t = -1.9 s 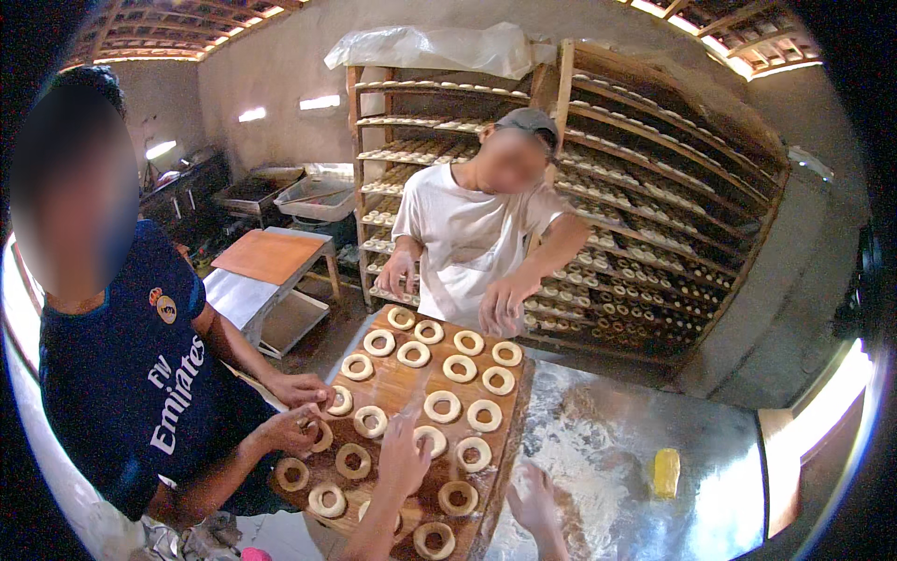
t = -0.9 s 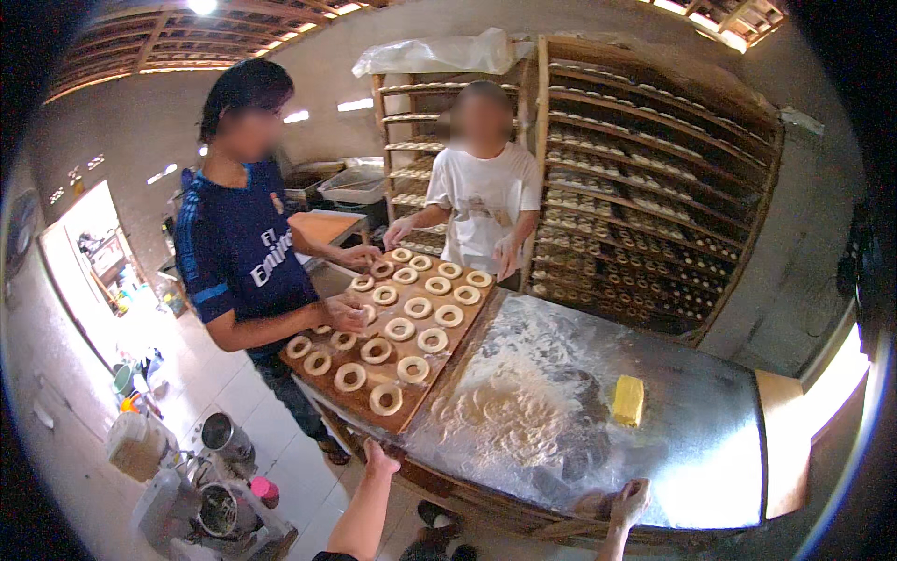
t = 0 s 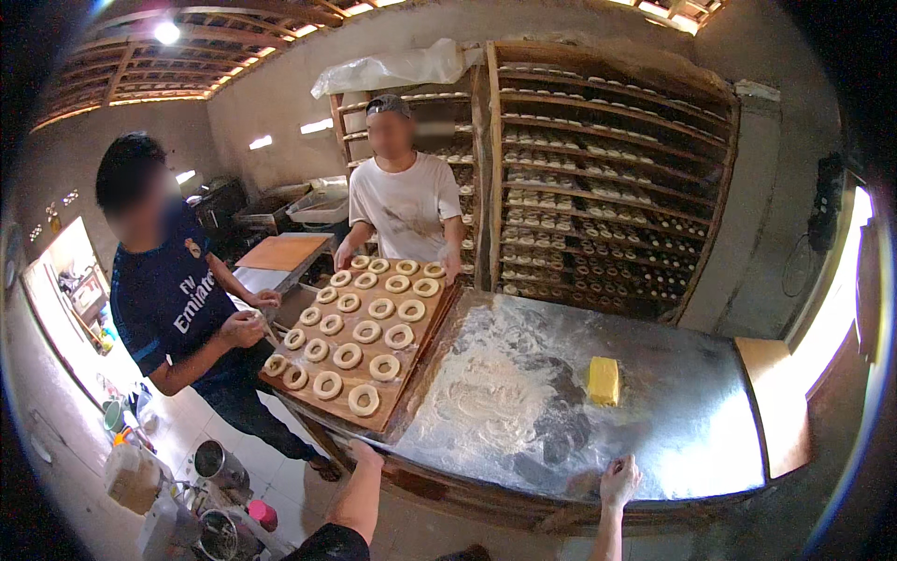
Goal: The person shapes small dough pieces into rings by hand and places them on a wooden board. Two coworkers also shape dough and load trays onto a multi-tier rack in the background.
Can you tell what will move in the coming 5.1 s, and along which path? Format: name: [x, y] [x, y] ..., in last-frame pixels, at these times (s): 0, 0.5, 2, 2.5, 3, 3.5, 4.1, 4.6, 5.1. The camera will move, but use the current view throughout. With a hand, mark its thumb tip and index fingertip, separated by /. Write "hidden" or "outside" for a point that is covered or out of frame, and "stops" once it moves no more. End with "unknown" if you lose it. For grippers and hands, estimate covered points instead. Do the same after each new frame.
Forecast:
dough piece shaped into a ring: hidden [372, 405] [430, 379] [499, 386] [508, 387] [498, 384] [484, 376] [444, 387] [412, 398]
dough piece shaped into a ring: hidden [336, 382] [397, 364] [474, 380] [465, 368] [465, 368] hidden hidden hidden
left hand: [352, 429]/[368, 417] [319, 433]/[311, 425] [397, 374]/[402, 361] [482, 389]/[476, 384] [510, 381]/[503, 382] [497, 382]/[496, 362] [487, 376]/[482, 377] [441, 381]/[440, 382] [394, 379]/[397, 381]
right hand: [616, 464]/[619, 465] [558, 454]/[561, 447] [426, 376]/[434, 367] [497, 385]/[506, 372] [513, 387]/[521, 365] [508, 384]/[508, 368] [498, 374]/[488, 363] [468, 367]/[444, 356] [417, 375]/[407, 371]

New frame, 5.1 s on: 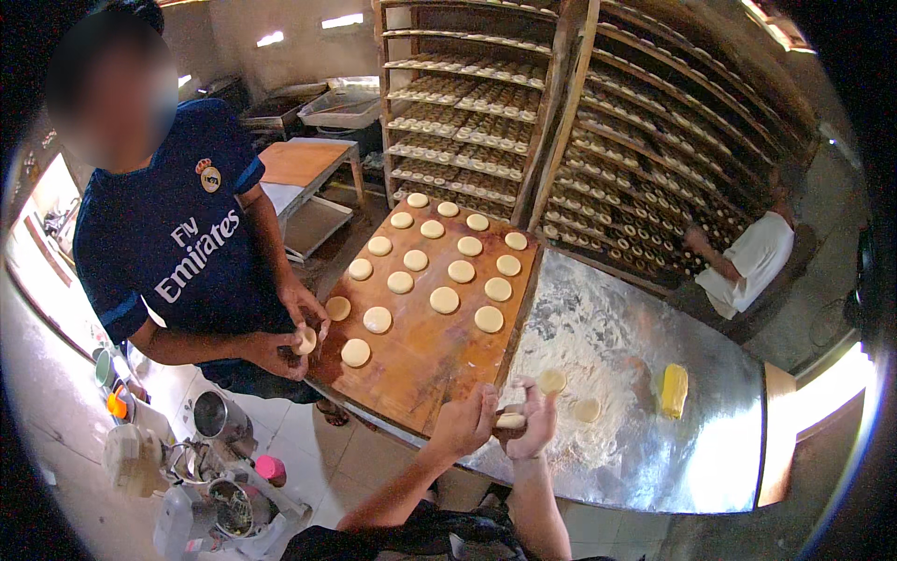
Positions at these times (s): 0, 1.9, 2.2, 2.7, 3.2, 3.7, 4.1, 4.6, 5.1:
dough piece shaped into a ring: [510, 419] [446, 412] stops
dough piece shaped into a ring: hidden [562, 427] [568, 414] [569, 408] [550, 391] [502, 364] [492, 368] [468, 374] [463, 369]
left hand: [491, 396]/[489, 392] [563, 435]/[550, 429] [558, 415]/[559, 398] [565, 410]/[558, 401] [540, 392]/[537, 384] [501, 363]/[496, 362] [483, 344]/[475, 340] [458, 369]/[452, 337] [551, 415]/[547, 401]
right hand: [525, 395]/[503, 380] [556, 431]/[570, 406] [570, 420]/[569, 396] [575, 408]/[561, 393] [576, 398]/[553, 375] [515, 367]/[509, 345] [506, 343]/[501, 335] [475, 374]/[498, 340] [578, 412]/[593, 406]

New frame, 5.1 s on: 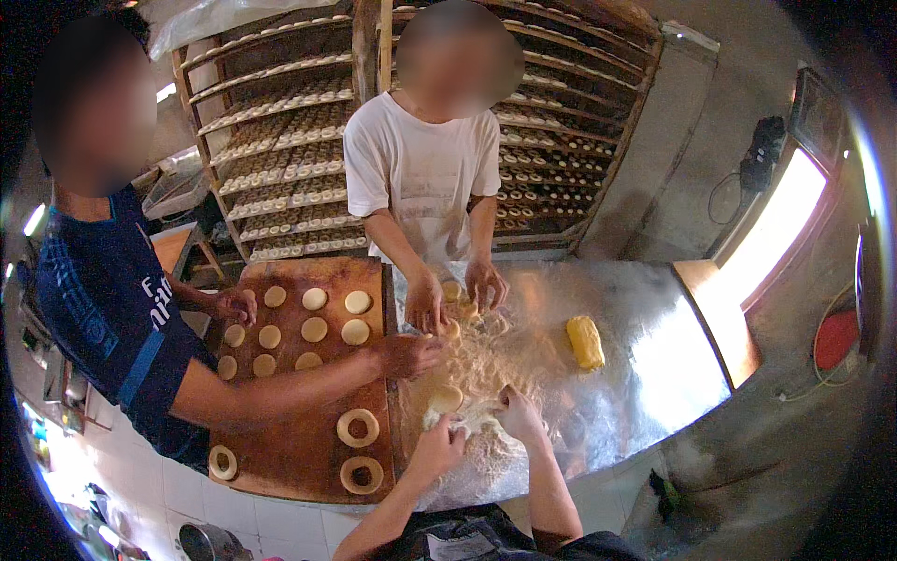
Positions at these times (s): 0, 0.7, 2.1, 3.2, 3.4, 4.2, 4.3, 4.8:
dough piece shaped into a ring: [498, 408] [504, 404] [339, 449] [303, 469] stops
dough piece shaped into a ring: [446, 400] [446, 400] [446, 400] [449, 398] [449, 398] [493, 404] [488, 408] [489, 420]
left hand: [462, 429]/[453, 417] [496, 412]/[487, 389] [308, 447]/[309, 447] [321, 470]/[299, 458] [385, 460]/[373, 452] [480, 415]/[476, 392] [476, 415]/[468, 388] [487, 422]/[471, 407]
right hand: [493, 409]/[506, 396] [513, 414]/[501, 386] [337, 431]/[310, 418] [401, 416]/[407, 387] [452, 394]/[457, 374] [491, 405]/[487, 369] [498, 411]/[479, 385] [511, 387]/[475, 388]

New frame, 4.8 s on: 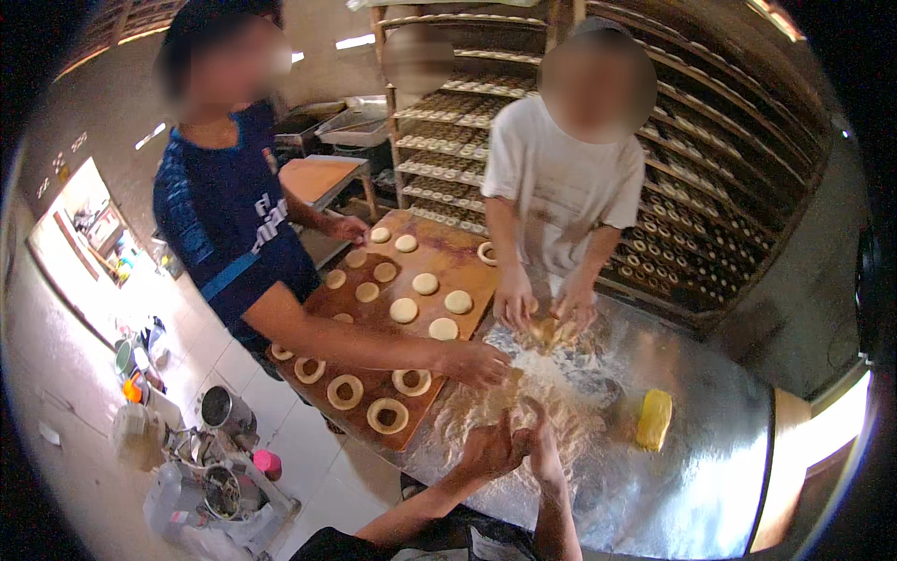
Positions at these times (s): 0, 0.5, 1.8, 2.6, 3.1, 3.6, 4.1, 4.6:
dough piece shaped into a ring: [520, 432] [441, 398] [377, 353] stops
dough piece shaped into a ring: [443, 330] [443, 330] [443, 330] [550, 403] [557, 414] [571, 423] [566, 428] [515, 411]
dough piece shaped into a ring: [404, 310] [404, 310] [404, 310] [502, 380] [501, 396] stops
left hand: [520, 436]/[515, 414] [456, 403]/[453, 394] [383, 363]/[377, 328] [495, 387]/[506, 374] [542, 418]/[536, 411] [559, 412]/[553, 396] [562, 434]/[552, 426] [516, 419]/[509, 413]
right hand: [558, 415]/[530, 402] [486, 390]/[470, 373] [394, 364]/[418, 323] [545, 407]/[563, 393] [552, 420]/[561, 404] [557, 420]/[568, 390] [577, 428]/[566, 405] [540, 412]/[525, 393]

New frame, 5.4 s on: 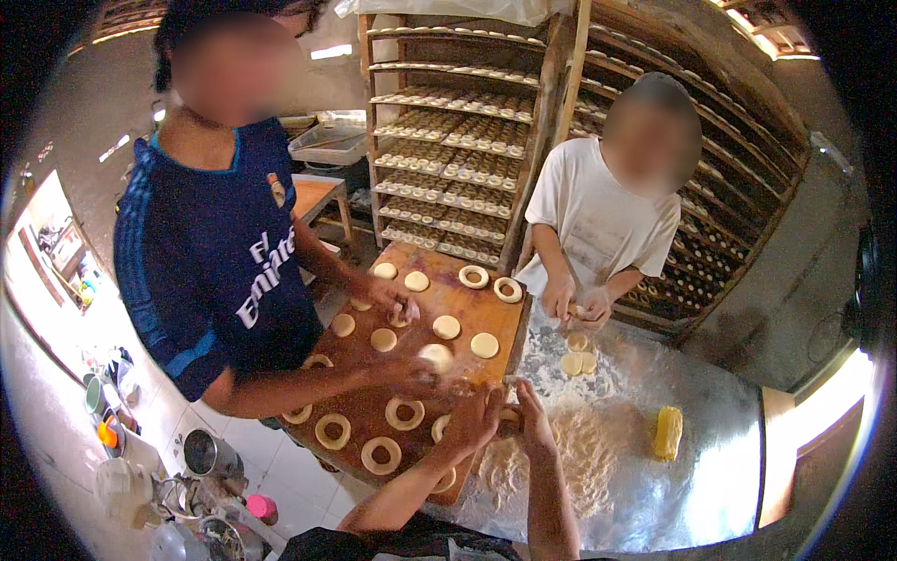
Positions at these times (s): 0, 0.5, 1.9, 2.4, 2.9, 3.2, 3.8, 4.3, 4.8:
dough piece shaped into a ring: [510, 411] [476, 394] stops
dough piece shaped into a ring: [542, 438] [542, 438] [581, 458] [574, 443] [536, 432] [482, 392] [430, 375] stops
dough piece shaped into a ring: [485, 345] [485, 345] [485, 345] [485, 345] [485, 345] [485, 345] [485, 345] [482, 342] [554, 404]
round dough piece: [446, 327] [446, 327] [446, 327] [446, 327] [446, 327] [446, 327] [446, 327] [446, 327] [521, 387]
left hand: [503, 403]/[492, 393] [459, 391]/[457, 360] [574, 464]/[576, 447] [564, 453]/[565, 434] [516, 414]/[512, 413] [467, 384]/[464, 378] [430, 338]/[417, 323] [424, 352]/[422, 332] [515, 393]/[518, 382]
right hand: [527, 385]/[507, 382] [480, 391]/[505, 364] [576, 455]/[602, 419] [581, 441]/[573, 427] [545, 406]/[518, 394] [498, 374]/[479, 363] [444, 350]/[470, 327] [464, 358]/[484, 333] [547, 409]/[557, 397]

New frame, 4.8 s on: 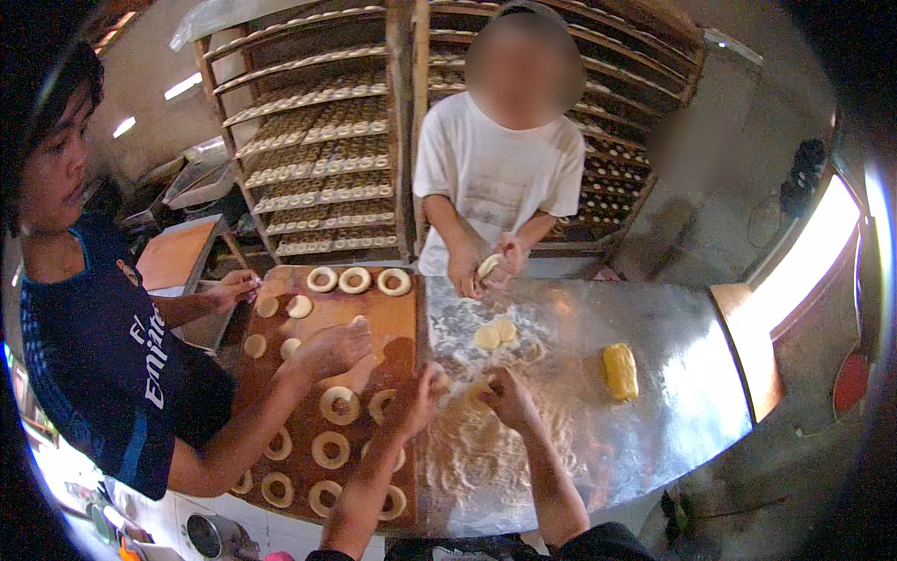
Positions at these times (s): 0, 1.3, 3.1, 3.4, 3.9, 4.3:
dough piece shaped into a ring: [481, 388] [528, 448] [406, 359] [401, 357] [393, 364] [393, 364]
round dough piece: [440, 381] [502, 416] [502, 416] [503, 418] [506, 423] [538, 445]
left hand: [437, 388]/[437, 375] [511, 448]/[512, 423] [397, 362]/[378, 333] [404, 365]/[380, 330] [490, 420]/[474, 410] [542, 458]/[528, 445]
right hand: [478, 393]/[484, 376] [530, 411]/[508, 405] [407, 369]/[426, 329] [454, 375]/[474, 346] [509, 428]/[512, 398] [540, 452]/[541, 408]

